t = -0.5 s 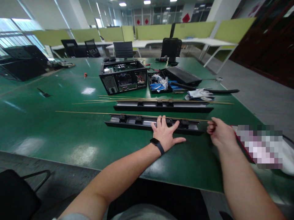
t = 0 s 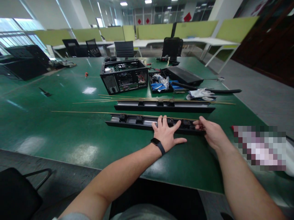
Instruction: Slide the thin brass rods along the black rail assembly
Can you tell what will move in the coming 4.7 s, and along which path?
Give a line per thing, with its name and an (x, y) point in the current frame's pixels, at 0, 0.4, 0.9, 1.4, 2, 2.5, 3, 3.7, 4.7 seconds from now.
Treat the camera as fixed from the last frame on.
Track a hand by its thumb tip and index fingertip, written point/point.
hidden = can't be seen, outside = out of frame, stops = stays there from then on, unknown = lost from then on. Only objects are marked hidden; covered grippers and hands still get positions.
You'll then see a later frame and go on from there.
thin brass rod: (130, 114) (141, 116) (154, 117) (162, 118) (154, 117) (135, 115) (133, 115) (134, 115) (131, 117)
left hand: (187, 140)/(179, 121) (186, 139)/(179, 121) (186, 139)/(179, 121) (186, 140)/(178, 121) (187, 141)/(180, 122) (187, 140)/(180, 122) (186, 140)/(180, 122) (182, 129)/(180, 119) (182, 131)/(181, 121)
right hand: (197, 115)/(196, 122) (209, 118)/(211, 122) (231, 123)/(230, 123) (244, 126)/(239, 124) (227, 123)/(228, 123) (203, 115)/(205, 121) (201, 116)/(201, 122) (201, 117)/(200, 122) (203, 117)/(206, 122)

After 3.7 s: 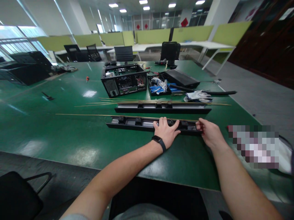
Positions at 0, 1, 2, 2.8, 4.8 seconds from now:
thin brass rod: (134, 117) (131, 119) (145, 119) (144, 119) (150, 120)
right hand: (197, 117)/(197, 122) (200, 118)/(202, 123) (217, 120)/(220, 123) (216, 119)/(220, 123) (223, 123)/(225, 124)

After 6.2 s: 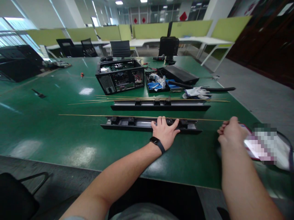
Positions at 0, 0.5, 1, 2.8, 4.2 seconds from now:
thin brass rod: (151, 117) (129, 116) (123, 117) hidden (144, 117)
right hand: (228, 119)/(228, 121) (198, 112)/(202, 120) (195, 116)/(197, 121) unknown

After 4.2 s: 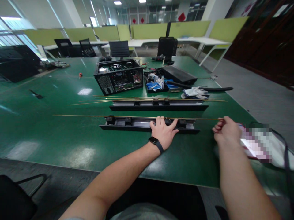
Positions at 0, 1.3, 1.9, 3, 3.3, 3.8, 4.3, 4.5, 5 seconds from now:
thin brass rod: (142, 117) (150, 118) (136, 117) (141, 117) (148, 117) (130, 117) (122, 117) (125, 117) (145, 117)
right hand: (220, 118)/(221, 119) (226, 119)/(230, 122) (210, 116)/(212, 118) (216, 117)/(220, 120) (224, 120)/(226, 121) (206, 114)/(207, 117) (193, 116)/(195, 120) (198, 115)/(201, 119) (222, 118)/(226, 121)

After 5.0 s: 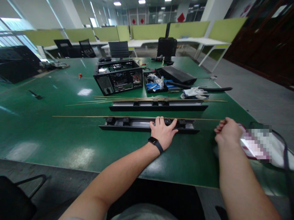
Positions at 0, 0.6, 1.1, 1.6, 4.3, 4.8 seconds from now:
thin brass rod: (145, 117) (121, 116) (127, 116) (145, 117) (150, 117) (148, 117)
right hand: (221, 118)/(226, 121) (194, 116)/(195, 120) (201, 115)/(204, 118) (223, 118)/(226, 121) (213, 118)/(217, 120) (210, 118)/(215, 120)

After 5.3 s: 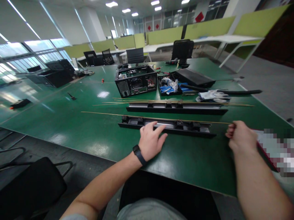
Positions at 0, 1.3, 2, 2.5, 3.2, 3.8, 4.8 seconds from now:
left hand: (164, 133)/(165, 125) (140, 122)/(137, 114) (145, 123)/(143, 115) (146, 124)/(144, 114) (148, 122)/(148, 116) (149, 122)/(150, 118) (169, 129)/(166, 115)

